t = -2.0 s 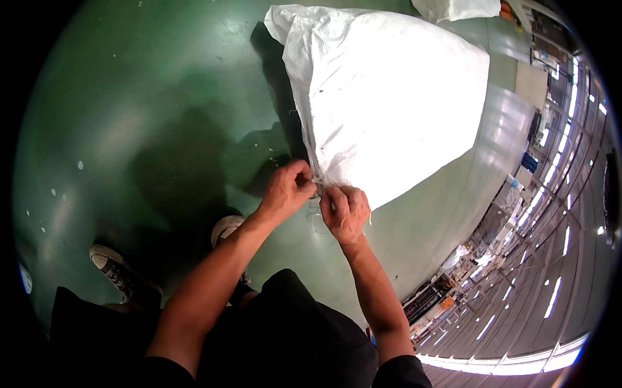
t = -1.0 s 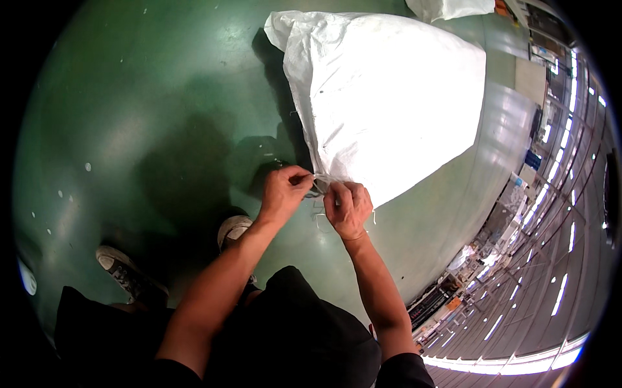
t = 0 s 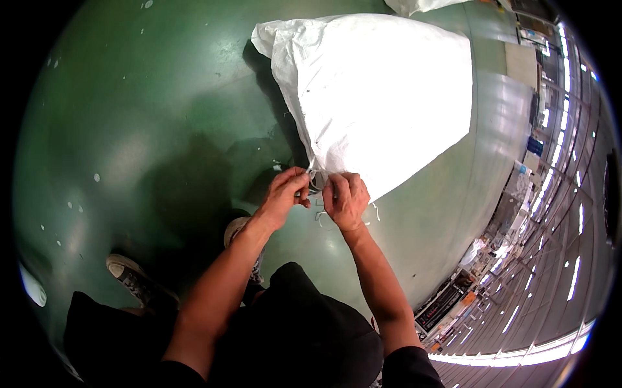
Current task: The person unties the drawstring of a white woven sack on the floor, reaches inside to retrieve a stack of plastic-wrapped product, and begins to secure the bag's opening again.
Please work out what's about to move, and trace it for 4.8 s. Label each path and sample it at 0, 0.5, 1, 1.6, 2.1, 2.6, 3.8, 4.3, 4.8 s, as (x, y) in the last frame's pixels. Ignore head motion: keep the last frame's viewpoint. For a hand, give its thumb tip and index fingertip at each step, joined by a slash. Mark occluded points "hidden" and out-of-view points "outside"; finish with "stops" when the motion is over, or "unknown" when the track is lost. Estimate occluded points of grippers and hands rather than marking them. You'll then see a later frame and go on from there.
white woven sack: (374, 97) (377, 98) (381, 102) (380, 103) (376, 103) (381, 99) (384, 101) (398, 115) (402, 105)
left hand: (306, 173)/(309, 176) (312, 174)/(310, 178) (291, 185)/(290, 180) (320, 178)/(317, 170) (309, 177)/(305, 175) (308, 174)/(304, 167) (305, 186)/(308, 184) (299, 168)/(298, 165) (290, 164)/(293, 159)
right hand: (331, 183)/(333, 176) (330, 182)/(332, 176) (319, 196)/(324, 179) (293, 221)/(313, 195) (310, 196)/(312, 185) (304, 193)/(311, 180) (313, 204)/(321, 192) (317, 199)/(316, 193) (309, 191)/(309, 177)

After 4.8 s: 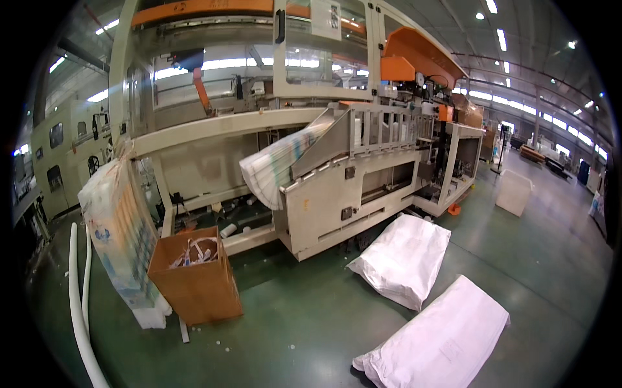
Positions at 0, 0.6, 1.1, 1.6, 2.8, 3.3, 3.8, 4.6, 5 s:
white woven sack: (442, 341) (426, 350) stops

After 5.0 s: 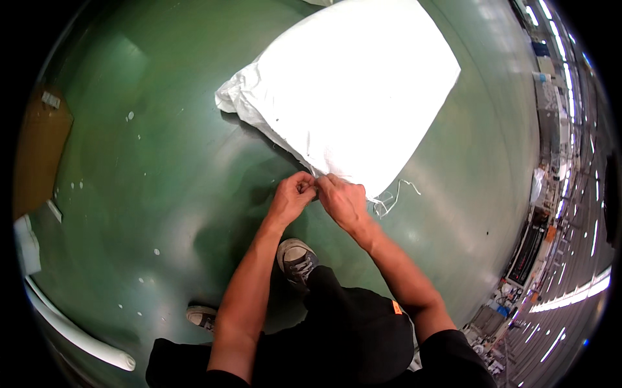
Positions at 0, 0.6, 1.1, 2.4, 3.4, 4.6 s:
white woven sack: (346, 89) (339, 91) (338, 90) (340, 93) (341, 106) (343, 109)
white drawstring: (314, 174) (322, 177) hidden (328, 187) (322, 186) (320, 190)
left hand: (312, 189)/(313, 187) (322, 191)/(318, 185) (327, 190)/(322, 181) (323, 187)/(321, 184) (316, 191)/(315, 186) (310, 185)/(311, 186)
right hand: (322, 189)/(323, 187) (328, 184)/(332, 184) (330, 182)/(335, 181) (333, 192)/(335, 186) (324, 194)/(326, 191) (320, 210)/(321, 209)

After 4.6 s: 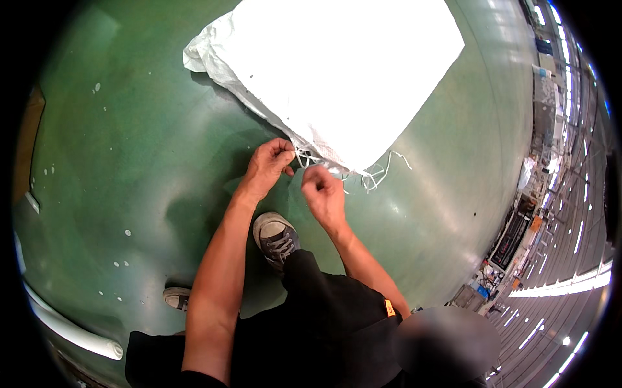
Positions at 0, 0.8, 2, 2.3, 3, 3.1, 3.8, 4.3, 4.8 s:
white woven sack: (334, 68) (333, 69) (332, 66) (331, 64) (334, 64) (334, 63) (337, 63) (342, 60) (347, 51)
white drawstring: (303, 158) (303, 156) (304, 156) (306, 158) (307, 157) (307, 156) (308, 155) (313, 170) (298, 156)
left hand: (292, 153)/(293, 154) (292, 157)/(294, 158) (297, 160)/(299, 163) (298, 161)/(298, 165) (296, 160)/(298, 162) (294, 159)/(296, 161) (260, 174)/(266, 174) (315, 160)/(310, 161) (269, 175)/(267, 170)
right hand: (302, 181)/(304, 180) (306, 180)/(309, 172) (307, 167)/(308, 168) (304, 172)/(305, 175) (291, 219)/(296, 220) (290, 222)/(296, 223) (311, 178)/(311, 171) (313, 195)/(315, 189) (324, 174)/(326, 185)

